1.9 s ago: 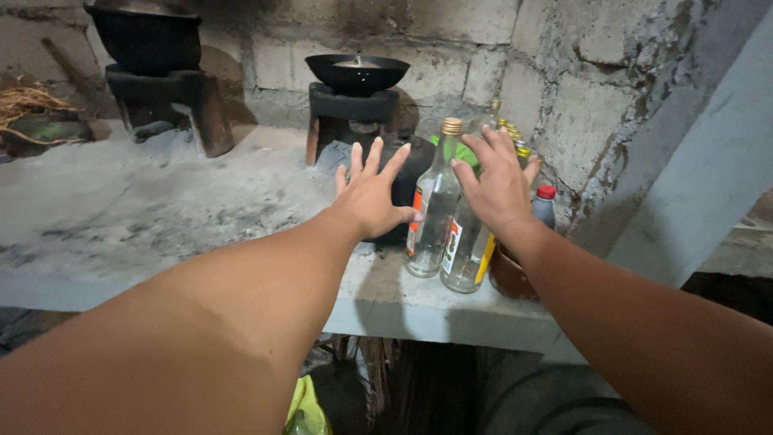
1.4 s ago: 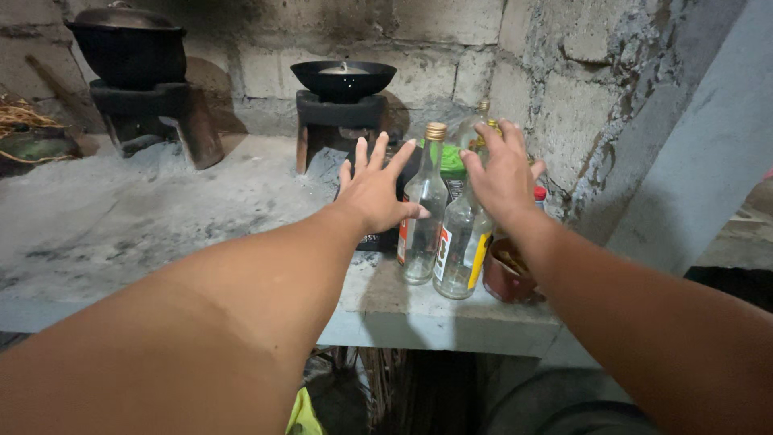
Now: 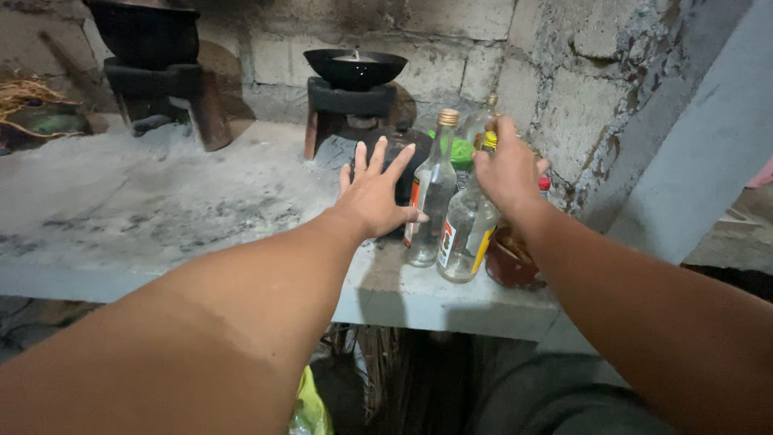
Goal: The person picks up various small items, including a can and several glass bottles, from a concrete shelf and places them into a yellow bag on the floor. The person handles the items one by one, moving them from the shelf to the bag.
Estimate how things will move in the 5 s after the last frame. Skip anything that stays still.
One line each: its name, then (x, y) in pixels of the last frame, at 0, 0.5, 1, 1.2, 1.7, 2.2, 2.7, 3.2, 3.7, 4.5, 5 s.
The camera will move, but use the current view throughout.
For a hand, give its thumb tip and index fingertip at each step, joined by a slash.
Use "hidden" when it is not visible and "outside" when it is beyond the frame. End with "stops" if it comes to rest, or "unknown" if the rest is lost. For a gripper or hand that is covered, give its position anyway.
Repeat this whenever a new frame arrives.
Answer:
clear glass bottle with yellow cap and yellow label: (467, 227) (458, 239) (412, 261) (393, 266) (340, 301) (296, 342) (277, 379) (264, 400) (249, 426) outside outside
left hand: (423, 224)/(411, 146) (398, 230)/(382, 146) (366, 240)/(345, 155) (354, 247)/(331, 162) (313, 274)/(286, 188) (263, 315)/(229, 231) (240, 345)/(202, 264) (223, 364)/(183, 286) (211, 390)/(171, 316) (203, 408)/(166, 344) (200, 423)/(166, 364)
right hand: (478, 154)/(491, 129) (452, 161)/(453, 131) (407, 161)/(411, 130) (390, 162)/(398, 129) (334, 191)/(344, 160) (288, 247)/(297, 213) (268, 295)/(276, 256) (255, 330)/(257, 295) (250, 363)/(255, 334) (235, 408)/(242, 382) (223, 431)/(233, 399)

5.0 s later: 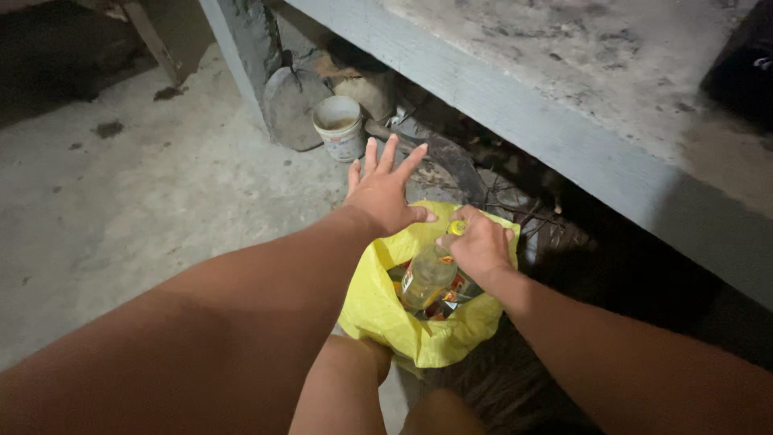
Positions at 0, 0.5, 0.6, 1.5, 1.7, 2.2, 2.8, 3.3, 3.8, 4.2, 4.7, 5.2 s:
clear glass bottle with yellow cap and yellow label: (429, 274) (414, 278) (415, 281) (418, 320) stops
left hand: (432, 222)/(424, 146) (417, 227)/(406, 158) (414, 229)/(405, 162) (399, 260)/(397, 193) (403, 255)/(402, 185) (426, 230)/(423, 147) (445, 186)/(443, 78) (460, 168)/(462, 56) (492, 168)/(498, 51) (528, 167)/(544, 44) (580, 171)/(609, 35) (664, 169)/(704, 13)
right hand: (438, 243)/(454, 219) (423, 255)/(440, 238) (425, 260)/(440, 242) (434, 258)/(441, 241) (432, 258)/(438, 230) (456, 227)/(466, 192) (493, 175)/(504, 135) (513, 142)/(527, 103) (547, 133)/(563, 93) (592, 128)/(610, 88) (658, 130)/(682, 88) (744, 145)/outside

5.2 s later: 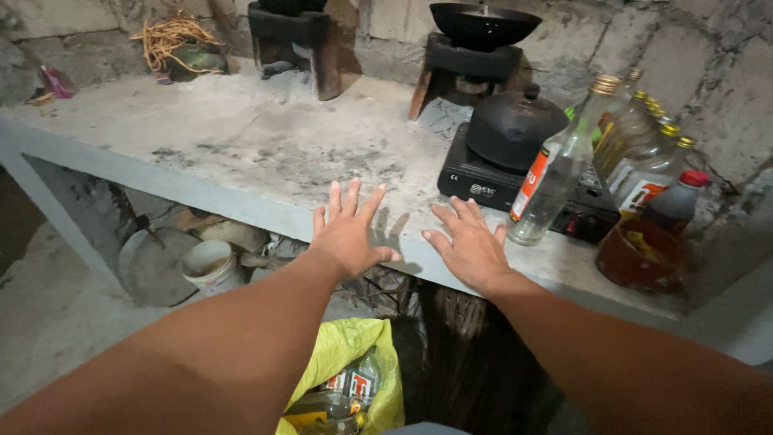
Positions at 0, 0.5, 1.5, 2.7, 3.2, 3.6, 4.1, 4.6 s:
left hand: (396, 262)/(381, 187) (421, 244)/(405, 171) (476, 224)/(469, 148) (523, 208)/(519, 137) (538, 190)/(536, 119) (539, 176)/(538, 102) (531, 169)/(526, 99) (529, 167)/(525, 95)
right hand: (428, 238)/(435, 210) (458, 222)/(469, 195) (515, 202)/(528, 177) (573, 169)/(592, 149) (591, 144)/(616, 127) (592, 128)/(624, 108) (583, 114)/(620, 80) (570, 108)/(605, 84)

